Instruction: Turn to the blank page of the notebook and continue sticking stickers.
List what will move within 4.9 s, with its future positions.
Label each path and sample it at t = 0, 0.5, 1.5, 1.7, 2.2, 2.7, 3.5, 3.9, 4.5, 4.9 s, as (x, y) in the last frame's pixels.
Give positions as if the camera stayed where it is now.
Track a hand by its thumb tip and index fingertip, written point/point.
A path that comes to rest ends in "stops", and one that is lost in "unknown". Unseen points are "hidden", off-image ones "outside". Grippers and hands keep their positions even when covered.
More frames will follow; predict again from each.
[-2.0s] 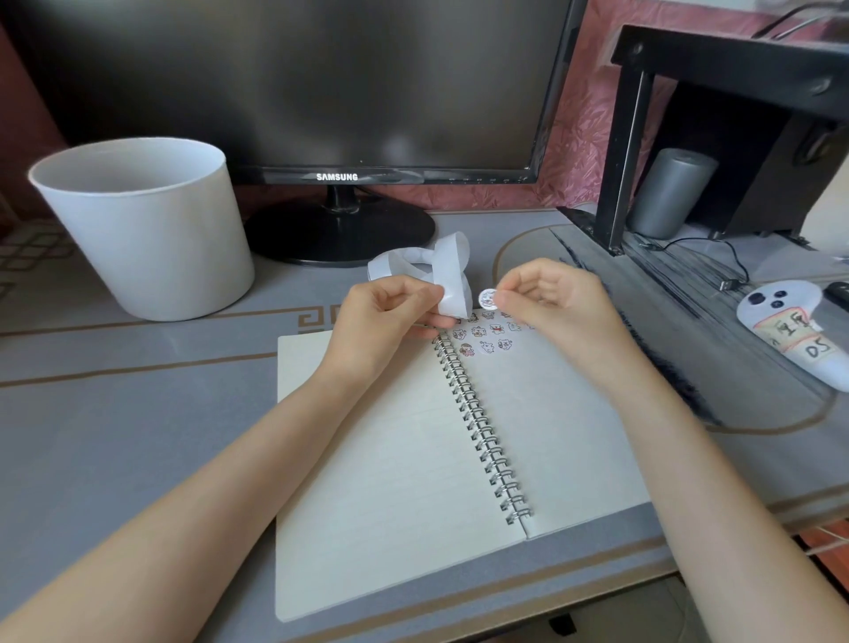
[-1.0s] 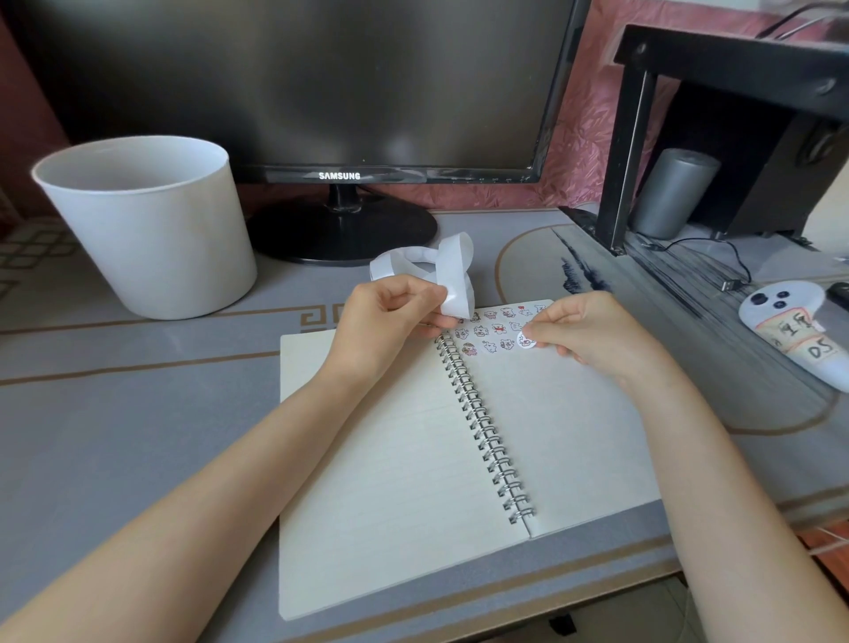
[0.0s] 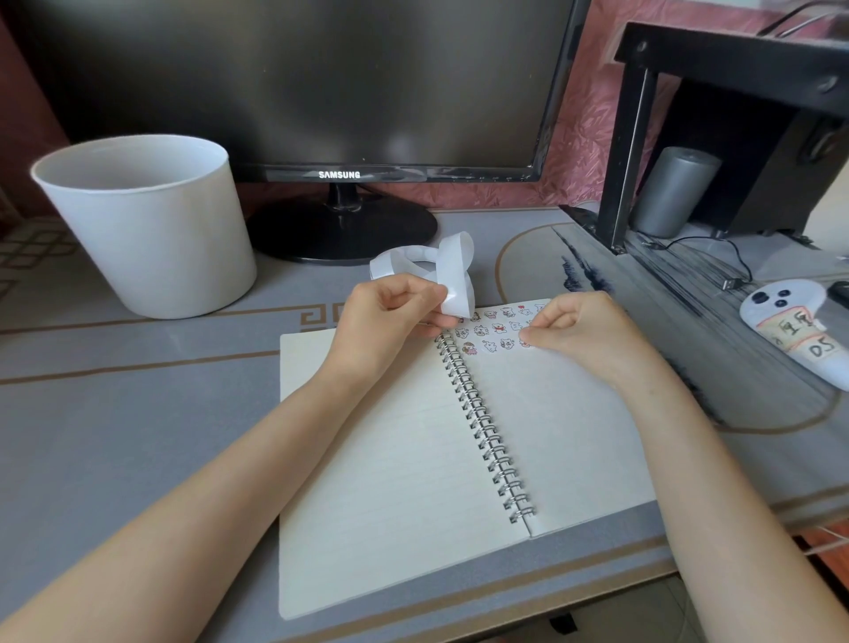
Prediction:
round cartoon sticker: hidden hidden (461, 311) (463, 302) (465, 302) (461, 309) (527, 309) (546, 336) stops
left hand: (440, 290)/(443, 306) (440, 290)/(443, 306) (440, 281)/(445, 296) (442, 274)/(454, 295) (451, 293)/(459, 297) (450, 292)/(457, 304) (438, 286)/(441, 300) stops
right hand: (516, 335)/(528, 333) (522, 322)/(538, 316) (466, 314)/(475, 298) (470, 301)/(476, 287) (472, 301)/(468, 291) (465, 310)/(469, 307) (526, 307)/(528, 307) (540, 331)/(543, 331) stops

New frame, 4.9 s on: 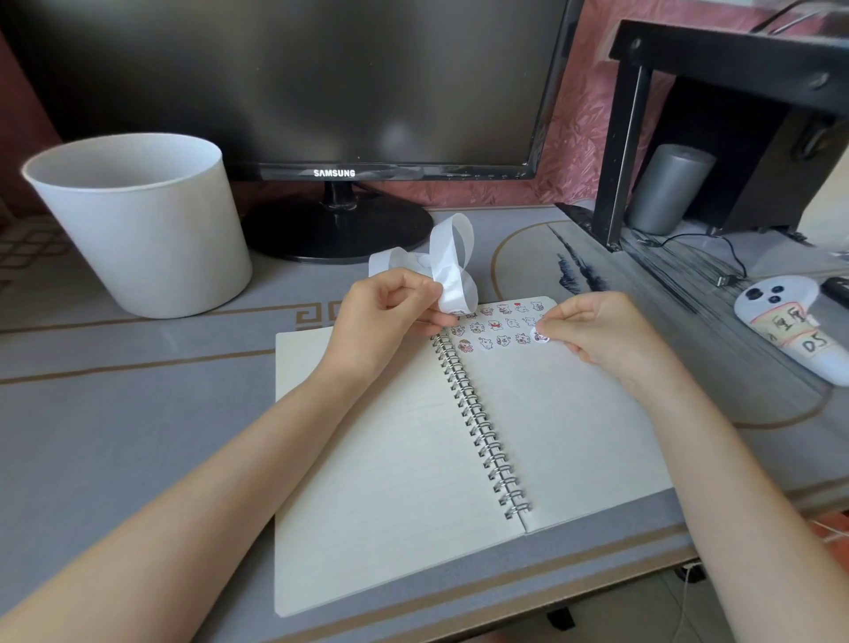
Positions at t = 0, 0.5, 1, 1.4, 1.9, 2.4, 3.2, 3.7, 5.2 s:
round cartoon sticker: hidden hidden hidden hidden hidden (459, 312) (462, 297) (461, 305) (558, 331)
left hand: (434, 286)/(435, 300) (434, 287)/(437, 301) (433, 286)/(437, 300) (435, 287)/(438, 300) (434, 286)/(438, 300) (434, 280)/(437, 295) (452, 288)/(457, 299) (451, 291)/(461, 299) (441, 291)/(445, 304)
right hand: (534, 329)/(538, 328) (535, 329)/(538, 327) (534, 326)/(554, 305) (529, 315)/(549, 311) (536, 329)/(546, 315) (478, 299)/(490, 284) (468, 296)/(465, 282) (467, 298)/(468, 292) (555, 321)/(557, 324)

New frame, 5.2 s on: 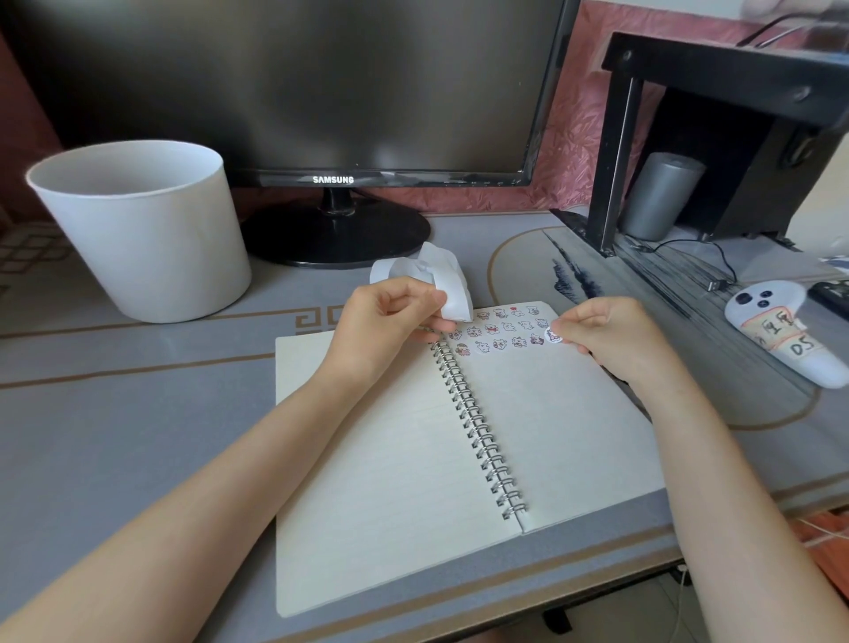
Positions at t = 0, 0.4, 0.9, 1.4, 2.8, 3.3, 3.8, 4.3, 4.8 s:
round cartoon sticker: hidden hidden hidden hidden (458, 315) (461, 309) (461, 313) (456, 317) (478, 359)
right hand: (550, 325)/(552, 328) (549, 328)/(550, 326) (540, 330)/(551, 330) (563, 320)/(562, 324) (463, 318)/(467, 309) (469, 303)/(464, 297) (461, 309)/(462, 301) (462, 313)/(466, 311) (474, 350)/(477, 352)

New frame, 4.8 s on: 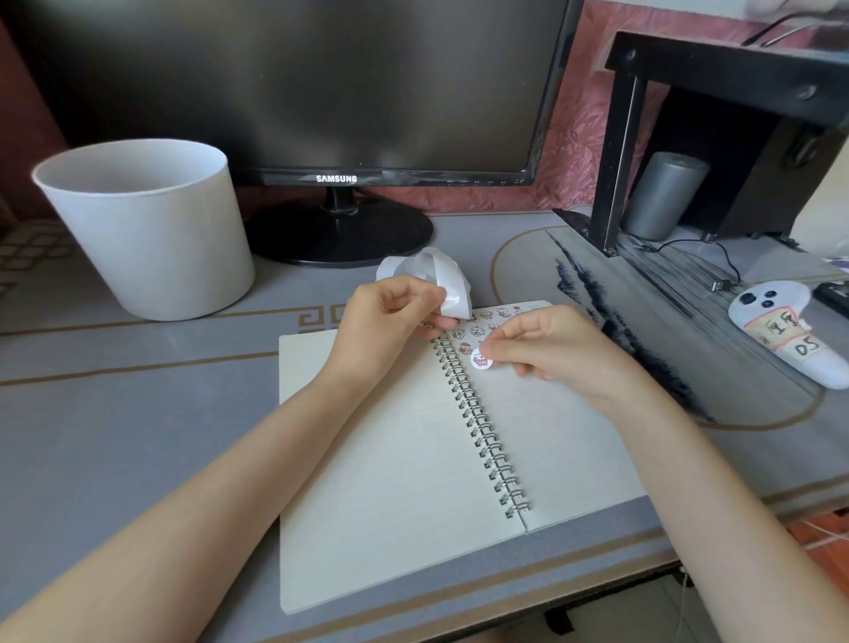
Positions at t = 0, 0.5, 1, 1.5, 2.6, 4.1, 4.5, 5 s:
round cartoon sticker: hidden hidden hidden hidden (459, 316) (464, 319) (490, 307) (497, 357)
left hand: (438, 292)/(445, 308) (439, 291)/(445, 308) (440, 292)/(448, 307) (439, 294)/(445, 308) (439, 285)/(445, 301) (454, 301)/(459, 313) (449, 293)/(451, 309) (450, 293)/(452, 309)
right hand: (477, 349)/(480, 351) (470, 354)/(473, 355) (466, 355)/(471, 356) (462, 357)/(475, 357) (460, 319)/(467, 309) (470, 321)/(474, 318) (493, 306)/(500, 303) (490, 351)/(495, 350)

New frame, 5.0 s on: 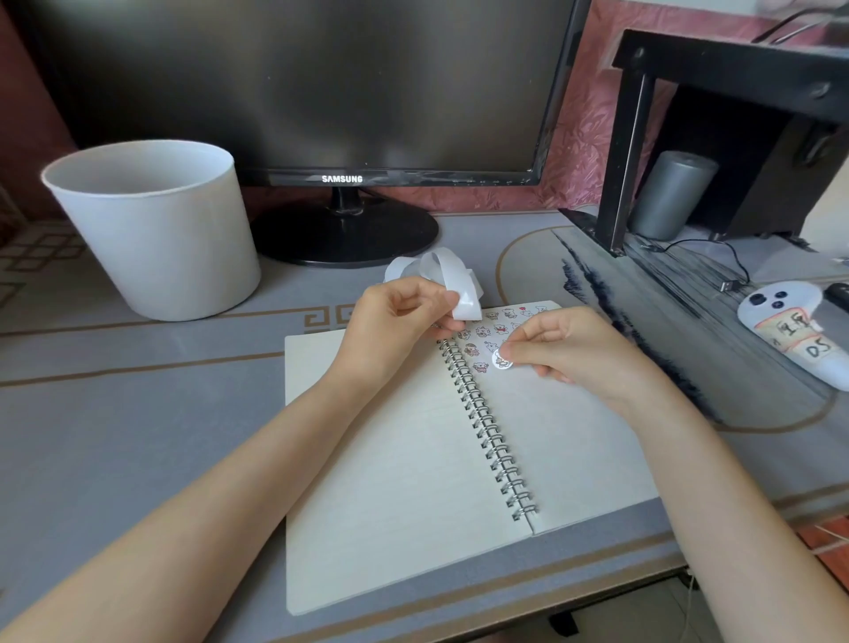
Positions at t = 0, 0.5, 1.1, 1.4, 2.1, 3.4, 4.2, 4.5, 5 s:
round cartoon sticker: hidden hidden hidden hidden hidden (482, 308) (476, 317) (471, 321) (504, 328)
right hand: (496, 352)/(500, 351) (495, 353)/(498, 352) (492, 355)/(497, 353) (491, 355)/(497, 354) (497, 354)/(511, 337) (486, 304)/(486, 298) (481, 315)/(482, 307) (475, 317)/(480, 317) (498, 319)/(502, 318)

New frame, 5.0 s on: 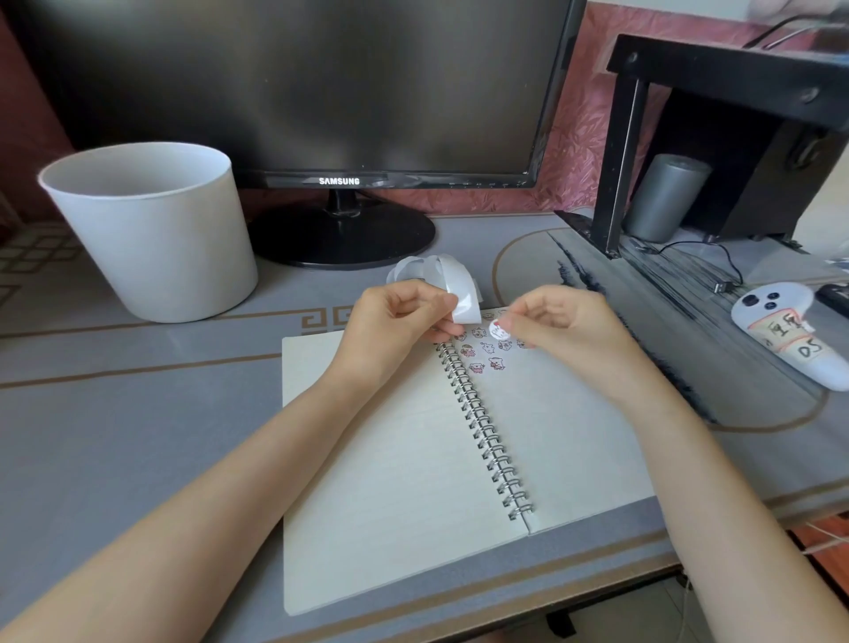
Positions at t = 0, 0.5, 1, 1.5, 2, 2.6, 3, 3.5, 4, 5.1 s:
round cartoon sticker: (500, 329) (520, 359) stops
round cartoon sticker: hidden hidden hidden hidden hidden hidden hidden (481, 322) (482, 319) (527, 332)
left hand: (453, 298)/(454, 316) (452, 299)/(454, 315) (453, 298)/(454, 315) (453, 297)/(454, 314) (453, 298)/(454, 316) (452, 297)/(453, 314) (450, 293)/(453, 310) (459, 293)/(464, 308) (467, 314)/(472, 321) (462, 305)/(467, 318)
right hand: (494, 320)/(499, 320) (512, 347)/(516, 346) (507, 349)/(514, 348) (505, 352)/(512, 351) (502, 356)/(516, 354) (514, 342)/(524, 341) (483, 321)/(493, 311) (485, 323)/(485, 317) (487, 317)/(483, 311) (527, 327)/(531, 326)

